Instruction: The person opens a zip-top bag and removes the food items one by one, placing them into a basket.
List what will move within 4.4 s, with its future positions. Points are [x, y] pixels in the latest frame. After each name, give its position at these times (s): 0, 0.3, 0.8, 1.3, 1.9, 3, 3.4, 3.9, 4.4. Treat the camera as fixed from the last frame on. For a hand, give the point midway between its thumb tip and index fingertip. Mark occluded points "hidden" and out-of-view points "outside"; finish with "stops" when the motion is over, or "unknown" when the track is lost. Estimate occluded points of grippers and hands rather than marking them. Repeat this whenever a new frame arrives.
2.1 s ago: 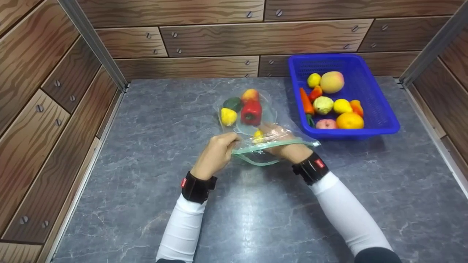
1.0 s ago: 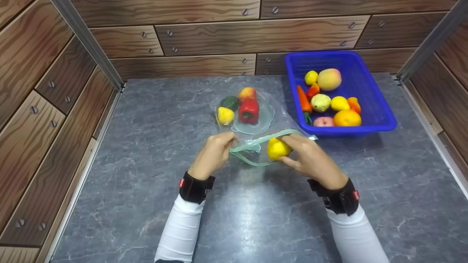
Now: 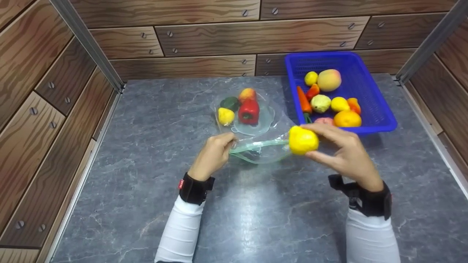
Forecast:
yellow pear: [303, 140] [318, 104] [314, 87] [310, 91] [300, 79] stops
right hand: [309, 144] [324, 111] [318, 91] [316, 96] [317, 88] [286, 155] [275, 164] [272, 157] [272, 150]

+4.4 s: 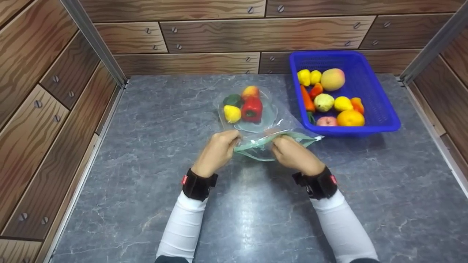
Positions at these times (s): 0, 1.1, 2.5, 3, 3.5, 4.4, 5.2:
red bell pepper: [252, 110] [252, 110] [256, 121] [259, 128] [263, 139] [270, 155] [286, 157]
right hand: [275, 148] [257, 120] [260, 125] [263, 136] [266, 144] [273, 157] [291, 157]

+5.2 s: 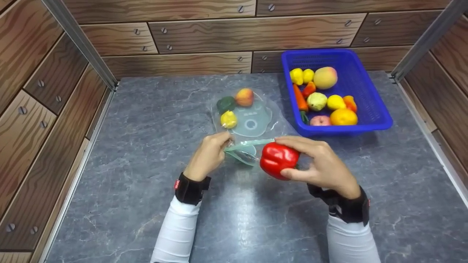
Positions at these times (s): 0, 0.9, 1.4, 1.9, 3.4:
red bell pepper: [279, 160] [333, 94] [335, 82] [328, 88] [340, 90]
right hand: [284, 159] [339, 94] [340, 80] [338, 83] [278, 146]

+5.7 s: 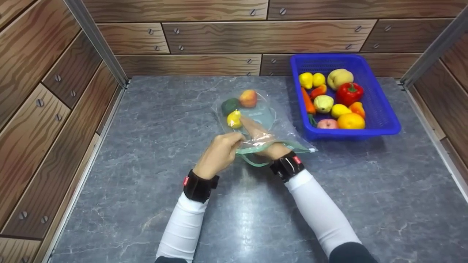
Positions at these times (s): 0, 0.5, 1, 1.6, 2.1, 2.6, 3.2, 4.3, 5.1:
yellow pear: [235, 119] [235, 119] [236, 122] [250, 128] [256, 133] [263, 138] [267, 142] [270, 157] [310, 131]

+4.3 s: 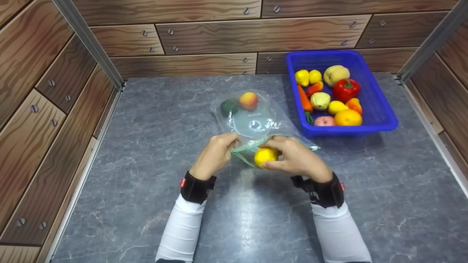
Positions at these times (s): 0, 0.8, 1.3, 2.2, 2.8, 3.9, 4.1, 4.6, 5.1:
yellow pear: [266, 157] [306, 129] [319, 114] [316, 118] stops
right hand: [267, 160] [308, 132] [322, 115] [326, 114] [298, 146] [272, 163] [269, 159] [267, 150] unknown

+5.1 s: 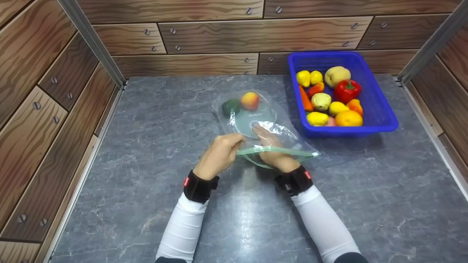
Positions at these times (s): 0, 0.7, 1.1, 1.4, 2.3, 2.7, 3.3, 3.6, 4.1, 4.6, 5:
clear zip-top bag with green seal: [259, 131] [255, 128] [254, 126] [250, 123] [245, 122] [248, 122] [255, 123] [259, 126] stops
small red-orange peach: [249, 101] [249, 101] [249, 101] [236, 99] [233, 102] [241, 110] [248, 116] [250, 121] [261, 131] [263, 128] [264, 129]
left hand: [251, 147] [253, 147] [253, 147] [253, 147] [250, 147] [248, 145] [247, 144] [245, 142] [241, 139] [244, 138] [237, 132]

